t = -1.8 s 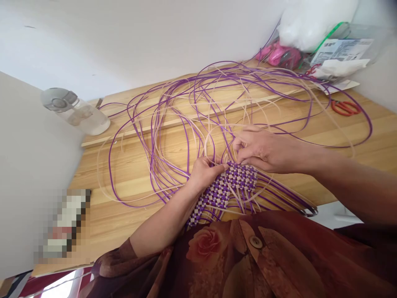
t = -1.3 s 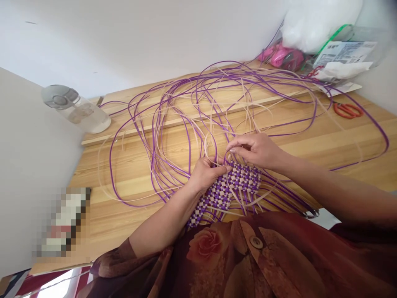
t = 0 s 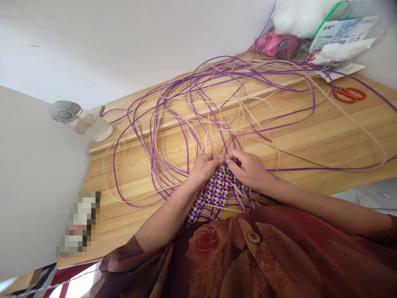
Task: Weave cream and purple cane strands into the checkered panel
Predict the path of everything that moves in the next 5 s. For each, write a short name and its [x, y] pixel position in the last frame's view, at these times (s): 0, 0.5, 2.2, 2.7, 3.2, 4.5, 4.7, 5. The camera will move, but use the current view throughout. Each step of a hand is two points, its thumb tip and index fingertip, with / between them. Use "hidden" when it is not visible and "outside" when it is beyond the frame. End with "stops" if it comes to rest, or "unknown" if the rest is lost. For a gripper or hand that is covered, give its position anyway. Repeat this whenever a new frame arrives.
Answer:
cream cane strand: [227, 162] [231, 163] [242, 168] hidden hidden [225, 154] stops
right hand: [228, 161]/[230, 164] [231, 160]/[236, 166] [247, 175]/[256, 182] unknown

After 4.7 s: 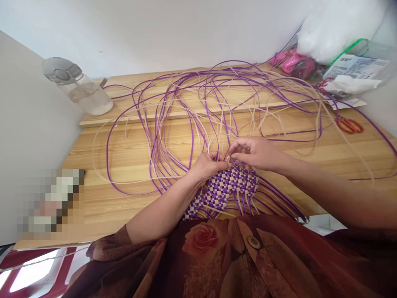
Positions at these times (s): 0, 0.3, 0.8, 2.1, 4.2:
right hand: [233, 158]/[232, 157] [239, 158]/[236, 158] [242, 157]/[240, 153] [233, 161]/[231, 158] unknown

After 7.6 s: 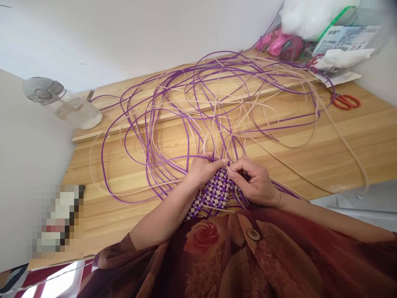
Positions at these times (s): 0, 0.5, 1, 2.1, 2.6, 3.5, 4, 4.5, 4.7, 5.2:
purple and cream woven cane panel: [216, 189] [217, 190] [222, 184] [222, 181] [221, 185] [220, 191] [221, 186] stops
right hand: [231, 174]/[233, 177] [228, 174]/[234, 181] [222, 141]/[230, 148] [235, 146]/[236, 149] [223, 152]/[224, 152] [219, 153]/[220, 153] [231, 150]/[228, 151] [223, 151]/[223, 153] stops

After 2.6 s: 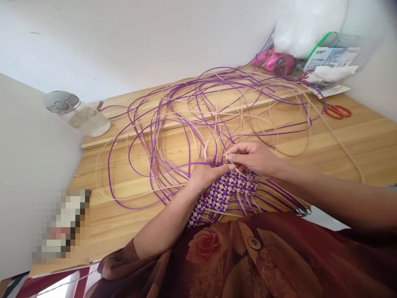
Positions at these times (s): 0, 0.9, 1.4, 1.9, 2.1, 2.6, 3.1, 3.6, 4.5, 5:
cream cane strand: [226, 156] [222, 159] [228, 157] [225, 157] [224, 157] [224, 158] [229, 175] [228, 167] stops
left hand: [235, 167]/[229, 165] [232, 166]/[228, 168] [231, 164]/[227, 168] [234, 166]/[229, 165] [233, 166]/[228, 166] [232, 164]/[228, 165] [231, 164]/[226, 166] [230, 165]/[224, 167] [232, 164]/[226, 160] [227, 158]/[223, 165]
right hand: [224, 158]/[225, 158] [221, 159]/[221, 159] [232, 156]/[229, 158] [224, 157]/[224, 159] [225, 157]/[225, 159] [223, 156]/[223, 157] [223, 150]/[216, 153] [234, 160]/[234, 164] [233, 162]/[237, 169] [230, 161]/[234, 165]

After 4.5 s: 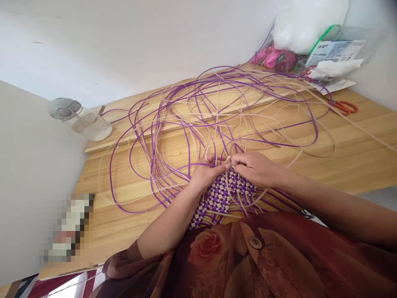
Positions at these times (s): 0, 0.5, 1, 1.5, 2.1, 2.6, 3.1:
cream cane strand: [229, 170] [228, 167] [233, 167] [229, 178] [235, 168] [229, 160] [240, 165]
right hand: [234, 164]/[238, 170] [231, 163]/[235, 167] [237, 165]/[243, 173] [229, 192]/[238, 183] [238, 168]/[236, 173] [229, 157]/[226, 160] [244, 167]/[243, 172]

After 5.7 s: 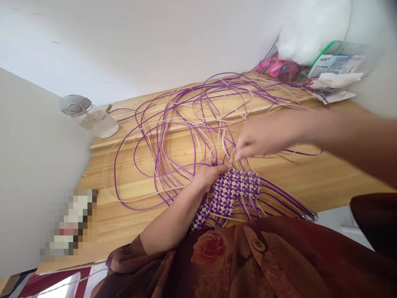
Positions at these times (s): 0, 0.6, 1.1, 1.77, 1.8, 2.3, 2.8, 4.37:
cream cane strand: [234, 154] [230, 144] [228, 144] [231, 157] [231, 157] [230, 160] [230, 158] [236, 176]
right hand: [229, 156]/[237, 157] [227, 160]/[225, 167] [221, 160]/[218, 165] [232, 157]/[230, 162] [232, 158]/[229, 163] [236, 159]/[233, 162] [235, 158]/[229, 161] [238, 179]/[242, 183]

